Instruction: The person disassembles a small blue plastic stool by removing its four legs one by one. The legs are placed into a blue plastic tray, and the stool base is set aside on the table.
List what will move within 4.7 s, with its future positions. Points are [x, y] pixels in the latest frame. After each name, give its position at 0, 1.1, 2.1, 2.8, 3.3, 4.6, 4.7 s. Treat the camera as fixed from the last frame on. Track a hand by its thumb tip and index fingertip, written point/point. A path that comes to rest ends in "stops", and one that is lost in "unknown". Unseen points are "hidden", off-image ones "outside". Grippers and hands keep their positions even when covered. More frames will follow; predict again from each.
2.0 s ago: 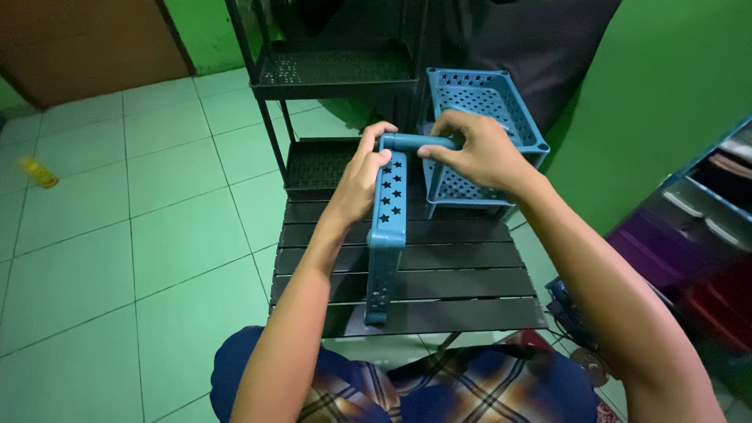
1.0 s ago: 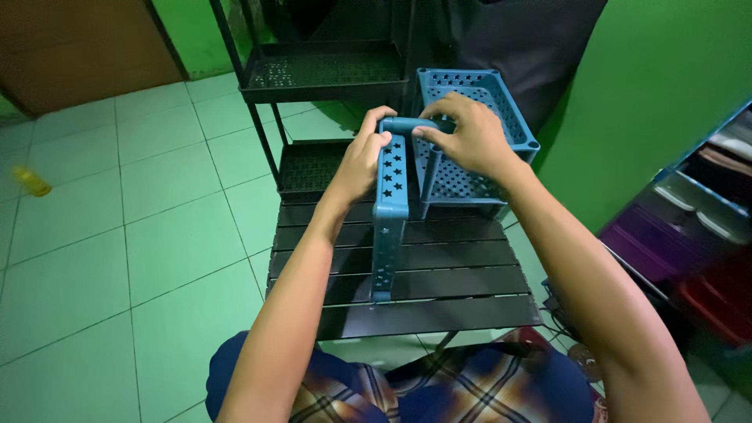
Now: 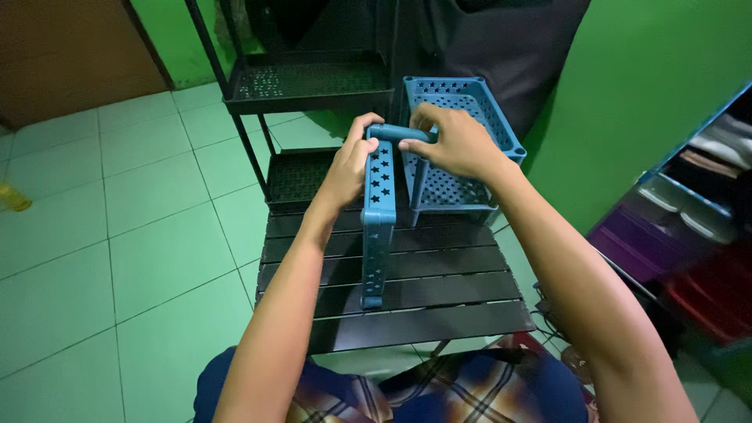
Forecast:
blue perforated plastic tray: [378, 215] [373, 215] [374, 212] [385, 215] [396, 220] [390, 233] [386, 240]
blue plastic leg tube: [411, 134] [405, 131] [408, 129] [419, 134] [477, 114] [467, 118] [467, 118]
left hand: [372, 139]/[381, 119] [369, 139]/[378, 115] [372, 138]/[379, 109] [382, 145]/[377, 108] [400, 153]/[401, 122] [436, 170]/[423, 119] [445, 183]/[431, 130]
right hand: [403, 144]/[416, 132] [402, 138]/[412, 121] [407, 144]/[418, 121] [418, 137]/[422, 128] [486, 124]/[484, 104] [482, 179]/[448, 181] [456, 223]/[443, 201]

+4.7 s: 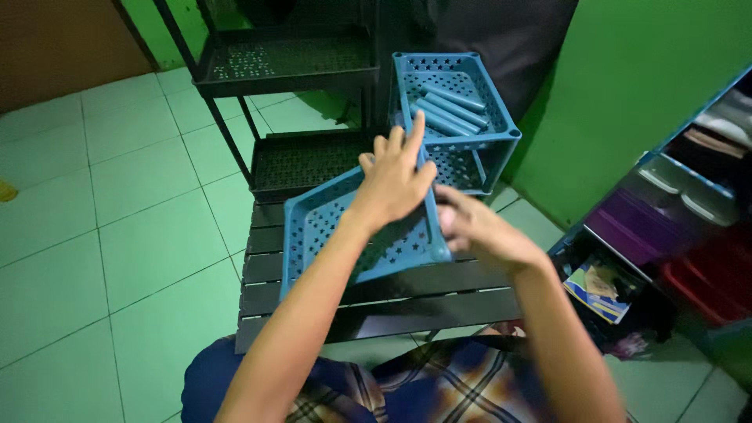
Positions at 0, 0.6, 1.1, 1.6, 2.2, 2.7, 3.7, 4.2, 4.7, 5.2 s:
blue perforated plastic tray: [367, 233] [357, 251] [353, 257] stops
blue plastic leg tube: [441, 123] [441, 123] [441, 123] [441, 123] [443, 122] [430, 124] [399, 131] [360, 227] [357, 242] [361, 255]
left hand: [431, 170]/[417, 113] [299, 202]/[279, 174] [283, 228]/[280, 212] [286, 222]/[282, 207] [372, 188]/[368, 162] [380, 170]/[376, 146] [377, 135]/[373, 120] [336, 231]/[333, 221] [331, 241]/[328, 227] [368, 194]/[364, 183]
right hand: [441, 213]/[430, 189] [430, 266]/[417, 238] [422, 269]/[411, 251] [436, 248]/[441, 229] [464, 124]/[470, 116] [447, 141]/[458, 128] [423, 153]/[419, 137] [389, 240]/[387, 222] [389, 241]/[387, 227] [450, 179]/[452, 175]

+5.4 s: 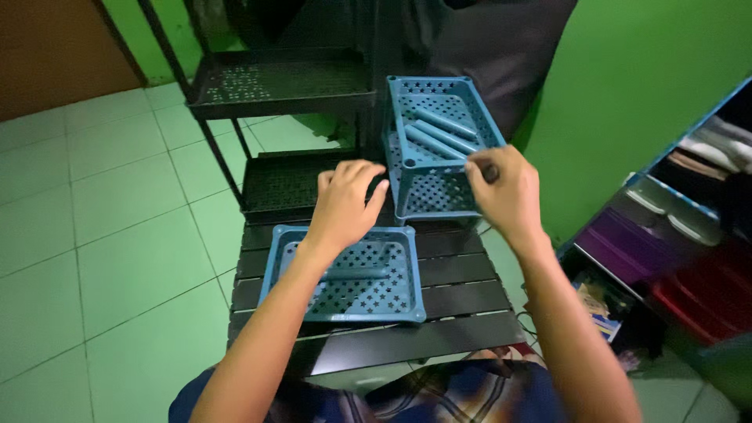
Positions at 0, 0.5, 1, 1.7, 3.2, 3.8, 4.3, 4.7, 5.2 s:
blue plastic leg tube: [435, 143] [432, 148] [427, 142] [413, 145] [353, 263] stops
blue plastic leg tube: [445, 136] [445, 136] [445, 136] [445, 136] [445, 136] [430, 146] [433, 142] [428, 141] [364, 196]
left hand: [386, 187]/[382, 174] [418, 155]/[417, 144] [419, 156]/[419, 139] [393, 150]/[386, 122] [368, 193]/[367, 186] [417, 159]/[406, 141] [415, 161]/[402, 139] [417, 161]/[401, 118] [345, 183]/[336, 188]
right hand: [469, 166]/[472, 162] [447, 157]/[461, 145] [443, 161]/[455, 150] [439, 159]/[441, 138] [465, 159]/[466, 153] [452, 158]/[459, 148] [450, 158]/[454, 147] [450, 146]/[448, 128] [394, 195]/[396, 200]

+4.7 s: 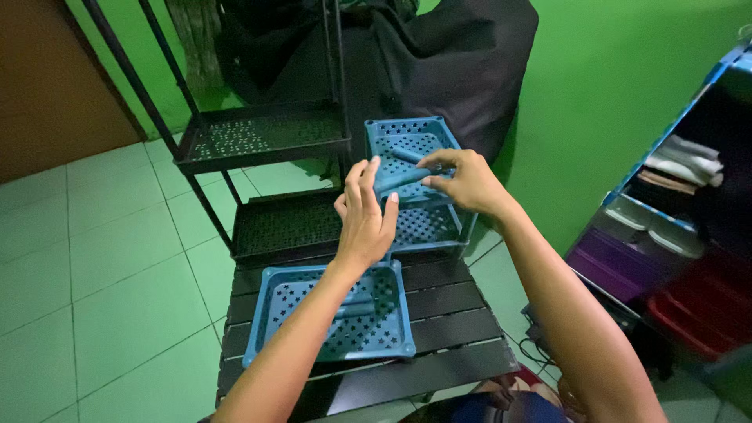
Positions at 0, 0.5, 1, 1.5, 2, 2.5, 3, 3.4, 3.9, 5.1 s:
blue plastic leg tube: [412, 156] [412, 156] [412, 156] [412, 156] [412, 156] [417, 156] [416, 150] [395, 186] [338, 266] [334, 283]
blue plastic leg tube: [402, 180] [349, 232] [339, 288] stops
left hand: [394, 199]/[374, 161] [327, 224]/[320, 228] [309, 299]/[310, 285] [310, 279]/[310, 258] [380, 197]/[381, 183] [389, 190]/[387, 165] [386, 173]/[373, 147] [363, 181]/[362, 165] [307, 277]/[303, 262] [293, 293]/[291, 281]
right hand: [424, 183]/[421, 165] [374, 232]/[377, 236] [364, 294]/[358, 284] [380, 271]/[377, 264] [439, 181]/[439, 172] [434, 175]/[442, 163] [436, 167]/[439, 155] [418, 201]/[417, 185] [370, 268]/[363, 256] [374, 285]/[371, 278]

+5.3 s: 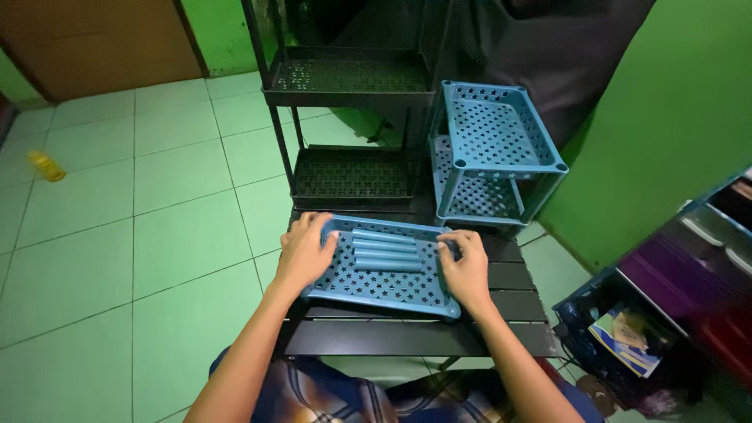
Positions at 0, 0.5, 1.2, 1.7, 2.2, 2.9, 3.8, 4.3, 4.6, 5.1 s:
blue perforated plastic tray: [380, 267] [374, 265] [348, 252] [351, 244] stops
left hand: [335, 235]/[330, 216] [317, 238]/[316, 221] [286, 236]/[283, 221] [290, 228]/[288, 213] [356, 206]/[353, 189] [457, 183]/[454, 182] [455, 185]/[448, 194] [455, 187]/[453, 193] [454, 188]/[456, 193] [454, 189]/[448, 184]
right hand: [441, 246]/[442, 238] [445, 249]/[446, 242] [416, 238]/[415, 233] [416, 232]/[415, 228] [504, 224]/[517, 219] [531, 208]/[527, 204] [536, 207]/[538, 203] [536, 210]/[531, 212] [536, 207]/[533, 204] [450, 229]/[455, 225]

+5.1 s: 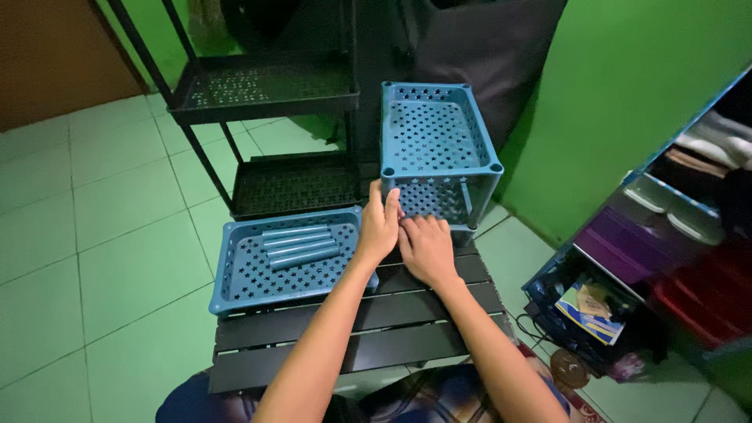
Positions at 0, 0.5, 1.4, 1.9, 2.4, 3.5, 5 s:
blue two-tier plastic rack: [436, 159] [437, 159] [438, 159] [447, 177] [463, 194] [478, 199] [486, 199]
left hand: [395, 192]/[391, 187] [396, 185]/[390, 187] [391, 165]/[400, 186] [379, 168]/[397, 183] [378, 155]/[395, 185] [390, 207]/[387, 192] [446, 247]/[419, 237]
right hand: [399, 232]/[403, 227] [402, 237]/[403, 231] [418, 232]/[420, 229] [525, 192]/[529, 185] [534, 189]/[535, 185] [553, 240]/[547, 232] [499, 265]/[518, 258]

